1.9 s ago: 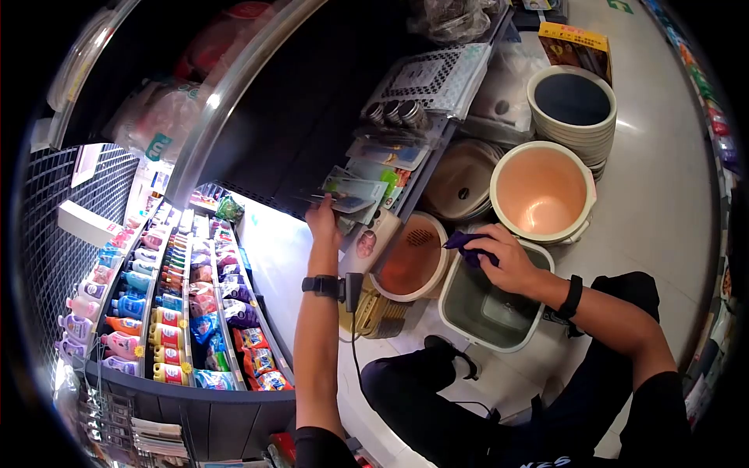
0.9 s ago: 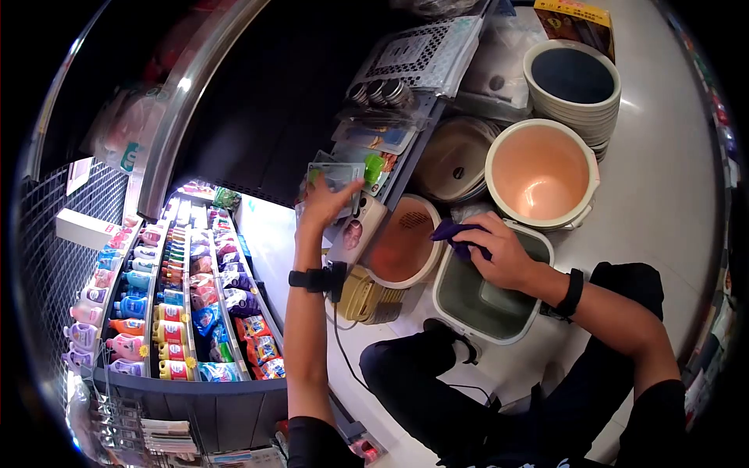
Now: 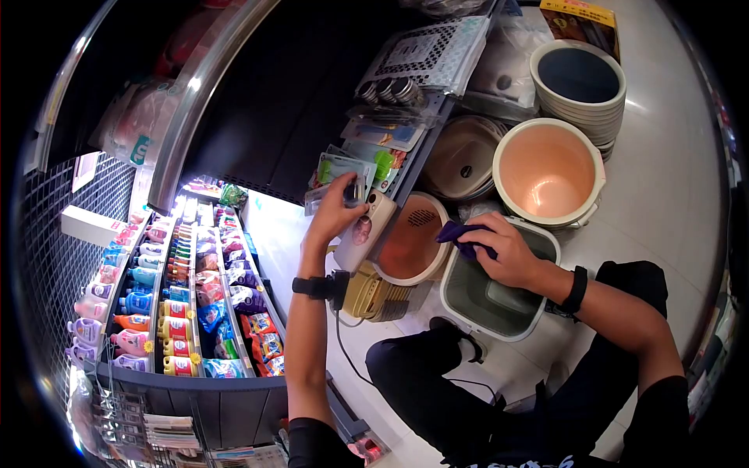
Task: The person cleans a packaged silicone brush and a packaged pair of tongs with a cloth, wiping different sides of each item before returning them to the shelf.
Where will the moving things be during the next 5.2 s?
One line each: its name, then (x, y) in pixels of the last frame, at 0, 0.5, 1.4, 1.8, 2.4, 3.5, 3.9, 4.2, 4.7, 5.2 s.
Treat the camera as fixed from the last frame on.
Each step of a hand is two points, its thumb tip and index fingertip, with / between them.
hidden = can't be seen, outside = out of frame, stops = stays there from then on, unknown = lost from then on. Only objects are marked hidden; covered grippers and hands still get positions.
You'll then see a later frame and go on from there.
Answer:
packaged silicone brush: (331, 195) (327, 187) (331, 171) stops
plastic-wrapped metal tongs: (389, 115) (389, 115) (389, 115) (389, 115) (390, 116) (376, 121) (370, 135) (368, 135) (370, 135) (374, 136)
left hand: (366, 207)/(353, 173) (356, 209)/(362, 176) (387, 188)/(387, 170) (418, 168)/(412, 142) (411, 160)/(408, 135) (400, 144)/(395, 123) (375, 167)/(370, 166) (377, 157)/(362, 166) (388, 155)/(363, 157) (394, 158)/(363, 165)

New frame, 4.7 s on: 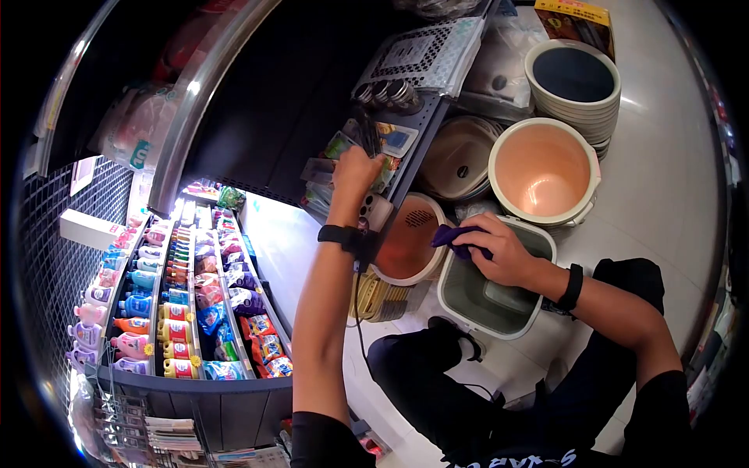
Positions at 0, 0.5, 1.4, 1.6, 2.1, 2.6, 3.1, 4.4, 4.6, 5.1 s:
plastic-wrapped metal tongs: (366, 137) (371, 138) (360, 136) (349, 136) (324, 211) (387, 297) (441, 292) (433, 275) (436, 275) (451, 276)
purple cloth: (459, 240) (459, 241) (459, 242) (459, 242) (460, 242) (462, 244) (476, 237) (448, 261) (459, 219) (463, 233)
left hand: (385, 156)/(360, 159) (391, 159)/(360, 166) (374, 150)/(353, 160) (362, 147)/(345, 162) (312, 236)/(341, 243) (395, 326)/(412, 298) (426, 297)/(462, 308) (447, 280)/(462, 282) (452, 285)/(467, 282) (471, 289)/(464, 262)

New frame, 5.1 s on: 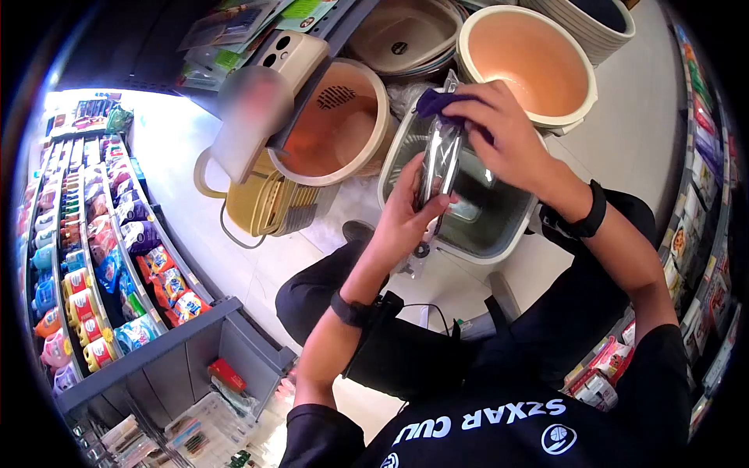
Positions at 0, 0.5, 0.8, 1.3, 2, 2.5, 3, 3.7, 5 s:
plastic-wrapped metal tongs: (435, 175) (426, 184) (434, 170) (440, 172) (434, 172) (431, 159) (434, 157) (465, 150) (439, 173)
purple cloth: (446, 108) (452, 103) (429, 164) (427, 153) (431, 137) (408, 165) (405, 217) (444, 137) (450, 95)
left hand: (445, 195)/(429, 154) (403, 173)/(425, 148) (404, 173)/(435, 171) (412, 176)/(440, 169) (408, 165)/(443, 168) (413, 161)/(437, 153) (403, 141)/(443, 131) (448, 154)/(463, 137) (449, 185)/(454, 160)
right hand: (473, 134)/(450, 116) (479, 133)/(453, 105) (463, 184)/(432, 166) (464, 180)/(437, 152) (462, 161)/(430, 140) (447, 192)/(410, 178) (436, 237)/(410, 233) (475, 155)/(449, 139) (473, 113)/(452, 88)

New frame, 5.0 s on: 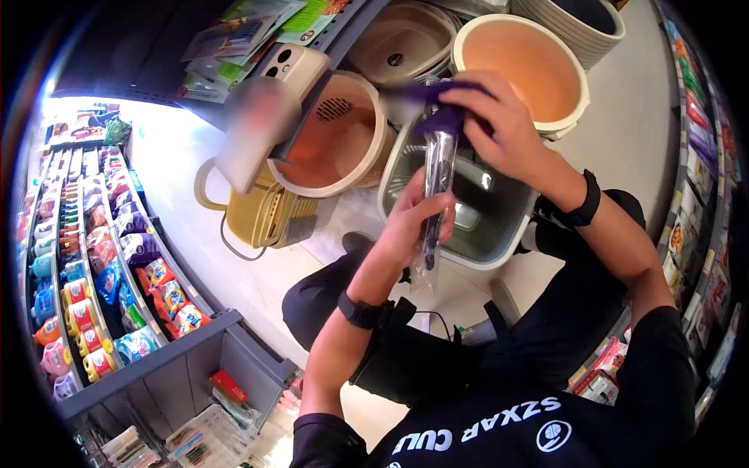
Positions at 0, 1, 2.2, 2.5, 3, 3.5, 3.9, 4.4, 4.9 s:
plastic-wrapped metal tongs: (437, 181) (445, 191) (444, 187) (447, 188) (456, 192) (459, 179) (453, 179) (457, 182) (459, 182)
purple cloth: (446, 105) (441, 136) (448, 142) (445, 145) (457, 118) (448, 132) (446, 135) (460, 131) (455, 131)
left hand: (447, 193)/(451, 169) (457, 205)/(454, 188) (458, 204)/(457, 191) (455, 205)/(463, 190) (461, 203)/(474, 199) (467, 199)/(469, 191) (463, 193)/(467, 191) (458, 188)/(467, 195) (466, 195)/(462, 185)
right hand: (468, 122)/(448, 99) (452, 175)/(423, 136) (456, 169)/(437, 140) (456, 167)/(455, 151) (461, 143)/(464, 131) (459, 155)/(460, 144) (458, 161)/(459, 149) (465, 148)/(468, 138) (461, 153)/(461, 142)

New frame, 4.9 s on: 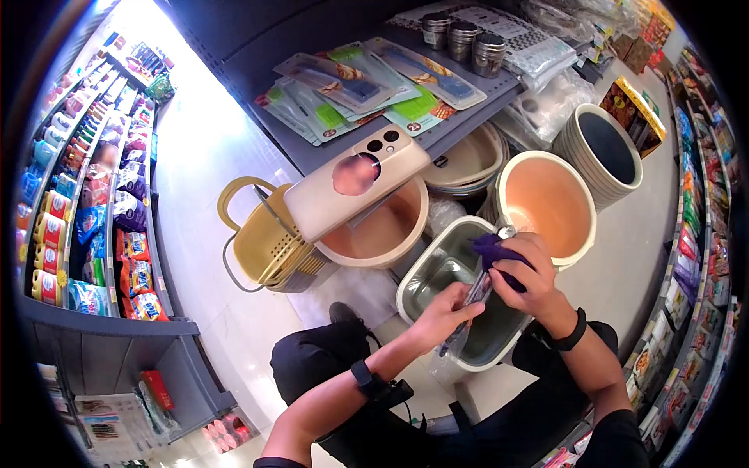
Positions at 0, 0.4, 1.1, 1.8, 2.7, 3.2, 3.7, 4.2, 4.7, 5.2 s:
plastic-wrapped metal tongs: (477, 294) (475, 292) (461, 315) (451, 324) (462, 312) (467, 311) (467, 311) (467, 313) (470, 312) (476, 314)
purple cloth: (497, 255) (495, 252) (480, 264) (482, 268) (486, 256) (491, 253) (496, 251) (500, 253) (503, 252) (507, 254)
left hand: (482, 305)/(478, 296) (482, 305)/(478, 296) (480, 303)/(468, 309) (476, 298)/(465, 309) (481, 290)/(473, 302) (490, 287)/(479, 298) (490, 291)/(477, 301) (488, 291)/(478, 301) (490, 294)/(479, 302) (495, 297)/(488, 306)
right hand: (495, 273)/(500, 265) (491, 273)/(497, 265) (481, 280)/(486, 272) (483, 282)/(486, 274) (487, 269)/(490, 262) (491, 263)/(494, 256) (495, 263)/(499, 256) (499, 263)/(503, 255) (501, 265)/(504, 259) (506, 263)/(509, 258)

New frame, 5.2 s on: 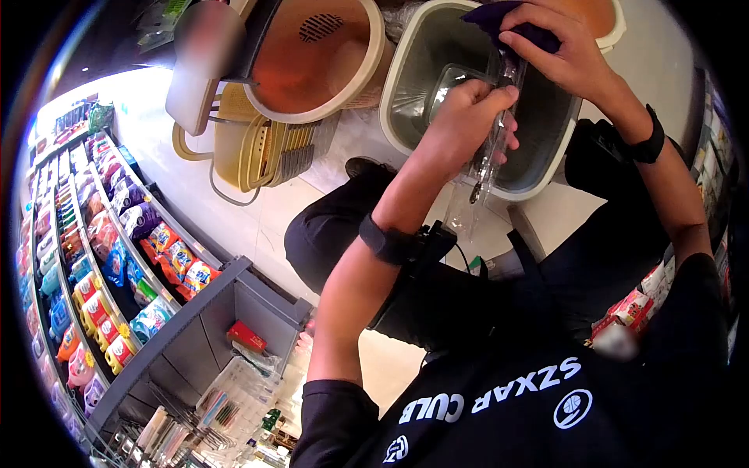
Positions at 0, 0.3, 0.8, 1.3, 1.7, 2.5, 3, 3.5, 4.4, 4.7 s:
plastic-wrapped metal tongs: (495, 121) (500, 104) (496, 88) (485, 84) (484, 79) (472, 69) (497, 95) (488, 94) (467, 74) (441, 71)
purple cloth: (506, 23) outside outside outside outside outside (508, 8) outside (490, 16) (460, 73)
left hand: (514, 90)/(509, 106) (509, 84)/(509, 97) (496, 79)/(510, 87) (463, 61)/(512, 81) (459, 60)/(513, 76) (437, 54)/(499, 65) (469, 62)/(519, 87) (464, 55)/(521, 84) (427, 47)/(485, 56) (410, 52)/(452, 40)
right hand: (510, 37)/(512, 29) (540, 3)/outside outside outside outside outside (512, 30)/(512, 17) (511, 20)/outside (515, 47)/(505, 25) (501, 113)/(482, 93)

